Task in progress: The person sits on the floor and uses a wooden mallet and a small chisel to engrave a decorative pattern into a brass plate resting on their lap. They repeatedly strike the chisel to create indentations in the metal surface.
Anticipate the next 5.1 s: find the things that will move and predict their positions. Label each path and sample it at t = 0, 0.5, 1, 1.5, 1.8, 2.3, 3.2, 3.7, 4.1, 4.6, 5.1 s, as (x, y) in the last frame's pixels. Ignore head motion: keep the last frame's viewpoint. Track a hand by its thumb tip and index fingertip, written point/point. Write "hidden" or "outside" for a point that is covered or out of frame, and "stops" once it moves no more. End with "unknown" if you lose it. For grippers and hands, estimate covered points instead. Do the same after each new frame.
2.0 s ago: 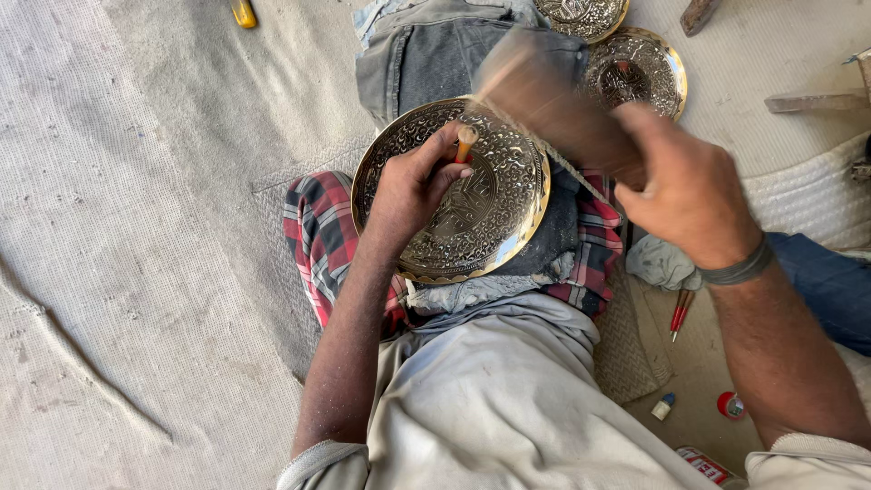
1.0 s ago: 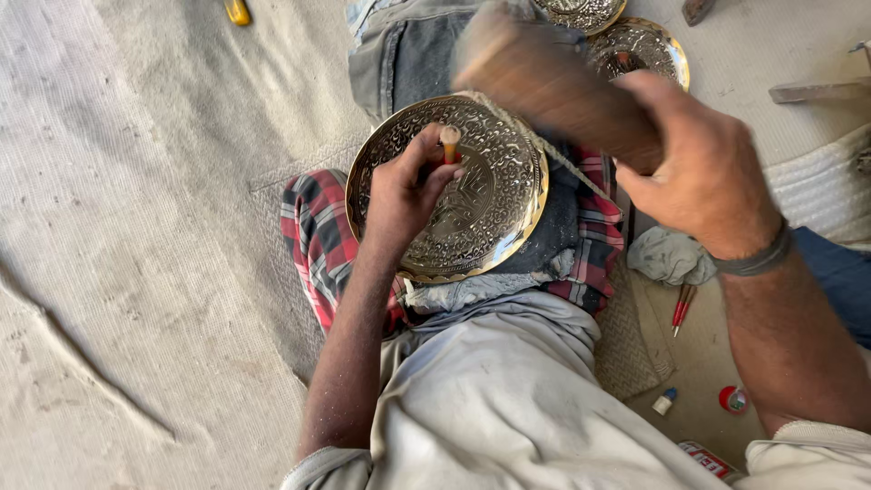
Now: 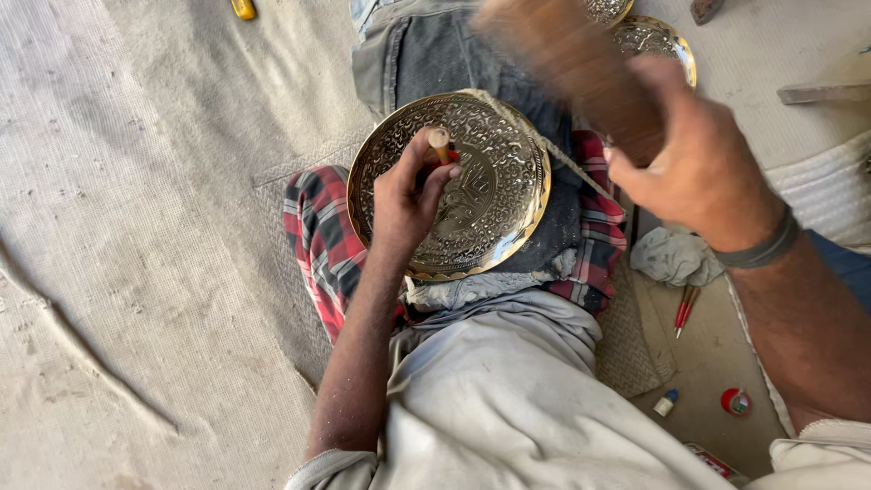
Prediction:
wooden mallet: (606, 88) (578, 129) (631, 96) (622, 92) (601, 147) (594, 137) (576, 155) (640, 94) (588, 138) (639, 81) (598, 132)
right hand: (606, 160)/(606, 77) (608, 168)/(600, 99) (604, 153)/(632, 74) (602, 156)/(611, 81) (612, 160)/(605, 92) (617, 162)/(603, 97) (610, 187)/(606, 110) (606, 157)/(624, 80) (620, 166)/(606, 97) (596, 144)/(606, 64) (602, 154)/(583, 80)

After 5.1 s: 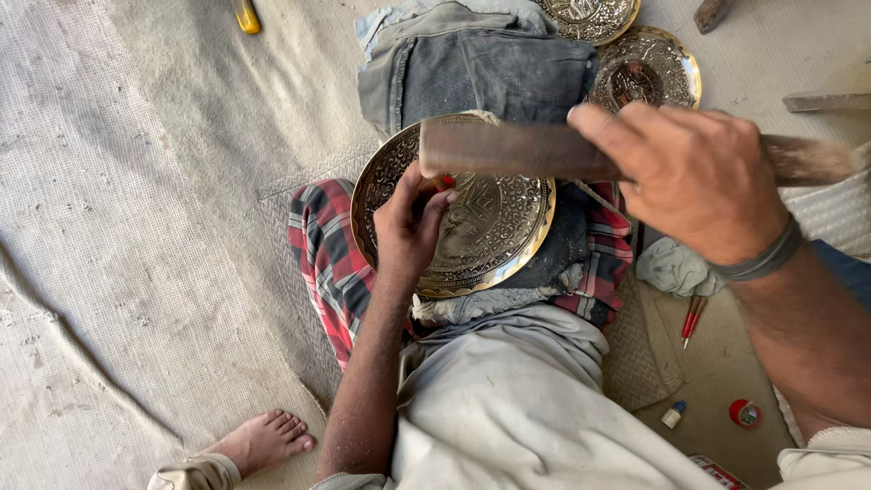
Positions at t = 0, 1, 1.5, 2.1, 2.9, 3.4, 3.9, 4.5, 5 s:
wooden mallet: (606, 152) (614, 157) (651, 205) (616, 196) (600, 179) (617, 158) (631, 150) (584, 175) (596, 129)
orange-handled chisel: (440, 184) (431, 165) (509, 144) (510, 155) (495, 156) (479, 159) (470, 158) (421, 142) (364, 63)
left hand: (450, 193)/(429, 156) (453, 179)/(432, 141) (502, 174)/(519, 123) (500, 169)/(525, 136) (486, 173)/(506, 137) (475, 181)/(490, 142) (468, 185)/(473, 145) (433, 164)/(424, 133) (390, 77)/(356, 33)
right hand: (609, 174)/(591, 102) (601, 216)/(631, 141) (602, 243)/(637, 203) (608, 242)/(634, 199) (604, 226)/(630, 171) (604, 218)/(627, 159) (613, 214)/(627, 153) (590, 224)/(607, 157) (575, 187)/(573, 121)

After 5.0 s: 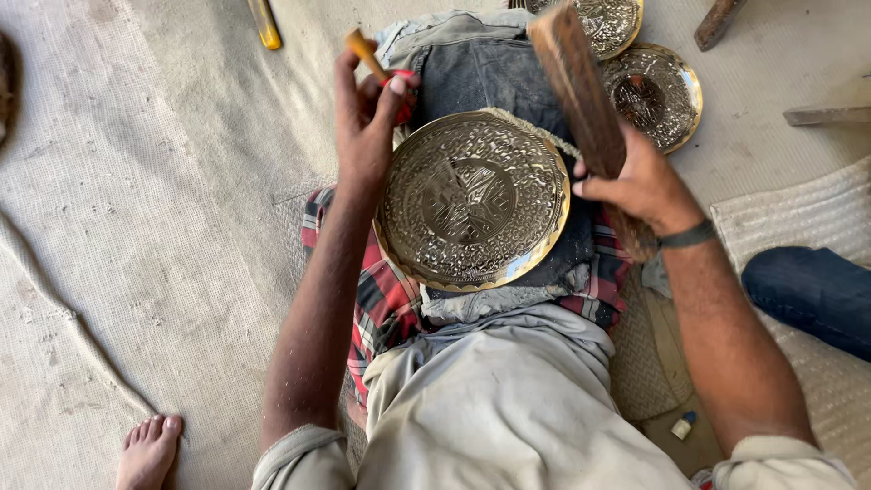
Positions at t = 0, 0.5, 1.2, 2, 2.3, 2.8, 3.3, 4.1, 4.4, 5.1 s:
wooden mallet: (596, 129) (512, 82) (659, 202) (677, 187) (638, 197) (680, 209) (624, 221) (614, 227) (656, 227) (630, 214)
orange-handled chisel: (374, 65) (422, 74) (542, 147) (547, 150) (546, 154) (547, 163) (546, 172) (538, 178) (529, 176) (519, 176)
left hand: (399, 79)/(368, 37) (425, 90)/(410, 40) (544, 170)/(558, 119) (541, 172)/(564, 130) (538, 175)/(563, 136) (533, 174)/(568, 145) (534, 178)/(569, 154) (525, 191)/(560, 162) (518, 193)/(552, 160) (505, 190)/(534, 164)
right hand: (577, 186)/(574, 123) (517, 129)/(512, 61) (614, 245)/(651, 202) (637, 234)/(672, 193) (636, 243)/(667, 200) (631, 246)/(658, 224) (620, 254)/(653, 220) (616, 263)/(644, 229) (614, 258)/(649, 223) (614, 258)/(640, 219)

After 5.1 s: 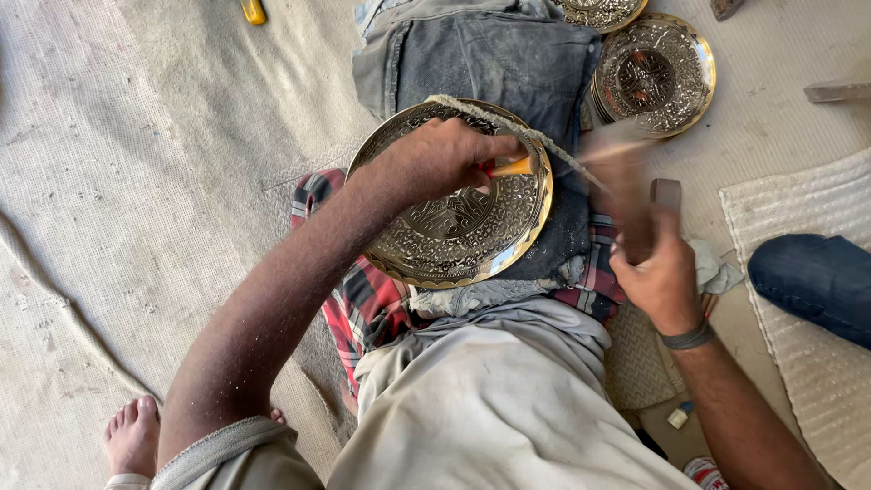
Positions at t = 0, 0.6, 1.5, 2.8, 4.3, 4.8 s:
wooden mallet: (627, 207) (624, 207) (567, 113) (652, 122) (572, 82) (567, 110)
orange-handled chisel: (506, 169) (472, 150) (397, 74) (409, 157) (436, 136) (436, 140)
large engraved brass plate: (452, 197) (452, 197) (471, 188) stops
left hand: (492, 184)/(522, 156) (466, 163)/(477, 139) (400, 98)/(391, 60) (437, 164)/(412, 137) (449, 154)/(430, 121) (453, 158)/(428, 117)
right hand: (610, 253)/(638, 212) (608, 249)/(634, 206) (558, 165)/(583, 100) (594, 177)/(638, 126) (634, 136)/(584, 58) (612, 141)/(571, 59)

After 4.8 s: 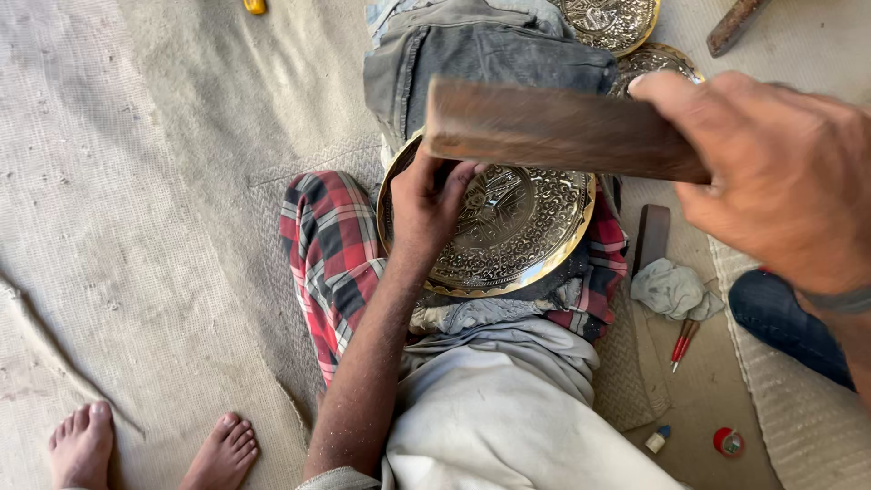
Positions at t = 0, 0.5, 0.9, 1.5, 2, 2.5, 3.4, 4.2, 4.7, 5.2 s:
wooden mallet: (626, 136) (631, 130) (638, 135) (641, 165) (625, 154) (636, 150) (652, 131) (688, 117) (649, 152) (675, 120)
orange-handled chisel: (463, 145) (462, 148) (469, 151) (478, 159) (482, 164) (485, 162) stops
left hand: (477, 165)/(459, 121) (478, 169)/(462, 128) (484, 172)/(468, 131) (487, 176)/(475, 134) (488, 183)/(478, 137) (491, 180)/(486, 134) stops
right hand: (663, 171)/(645, 87) (682, 178)/(652, 90) (695, 178)/(668, 97) (679, 193)/(683, 114) (653, 185)/(659, 126) (681, 187)/(665, 116) (681, 197)/(683, 110) (688, 183)/(687, 131) (676, 192)/(683, 109) (678, 190)/(683, 107)

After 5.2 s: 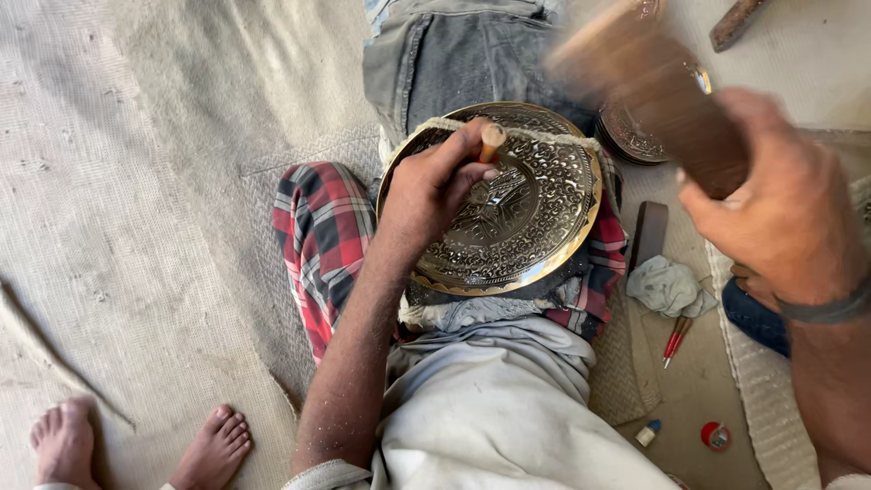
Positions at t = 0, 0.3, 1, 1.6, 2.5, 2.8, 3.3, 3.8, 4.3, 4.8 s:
wooden mallet: (680, 120) (647, 146) (679, 117) (657, 141) (657, 150) (668, 127) (737, 100) (771, 96) (777, 100) (762, 101)
right hand: (682, 191)/(690, 108) (666, 184)/(689, 97) (691, 160)/(725, 99) (696, 169)/(709, 91) (679, 182)/(697, 112) (698, 178)/(719, 105) (675, 158)/(710, 102) (679, 159)/(709, 119) (684, 158)/(715, 115) (680, 165)/(710, 100)

